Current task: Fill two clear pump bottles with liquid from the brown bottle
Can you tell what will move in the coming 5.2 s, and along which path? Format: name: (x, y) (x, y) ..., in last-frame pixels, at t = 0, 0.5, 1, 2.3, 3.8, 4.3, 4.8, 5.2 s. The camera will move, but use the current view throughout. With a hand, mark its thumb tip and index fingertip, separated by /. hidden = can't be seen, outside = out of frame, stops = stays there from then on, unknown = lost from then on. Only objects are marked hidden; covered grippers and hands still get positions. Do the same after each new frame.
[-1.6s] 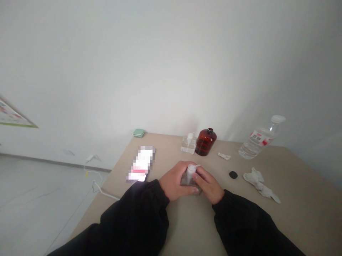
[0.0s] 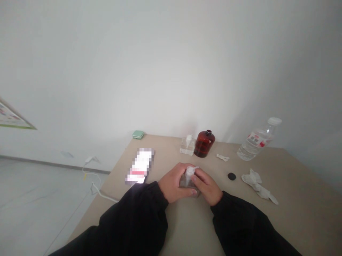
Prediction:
white pump head: (190, 171) (190, 173) (190, 171) (206, 167) (232, 155) (229, 161) (223, 163) (222, 164)
left hand: (197, 195)/(195, 167) (197, 194)/(198, 166) (197, 195)/(193, 162) (196, 196)/(188, 158) stops
right hand: (190, 174)/(186, 176) (190, 176)/(186, 170) (192, 174)/(186, 171) (210, 168)/(202, 162) (234, 156)/(232, 151) (230, 163)/(230, 156) (222, 166)/(219, 158) (222, 166)/(219, 159)

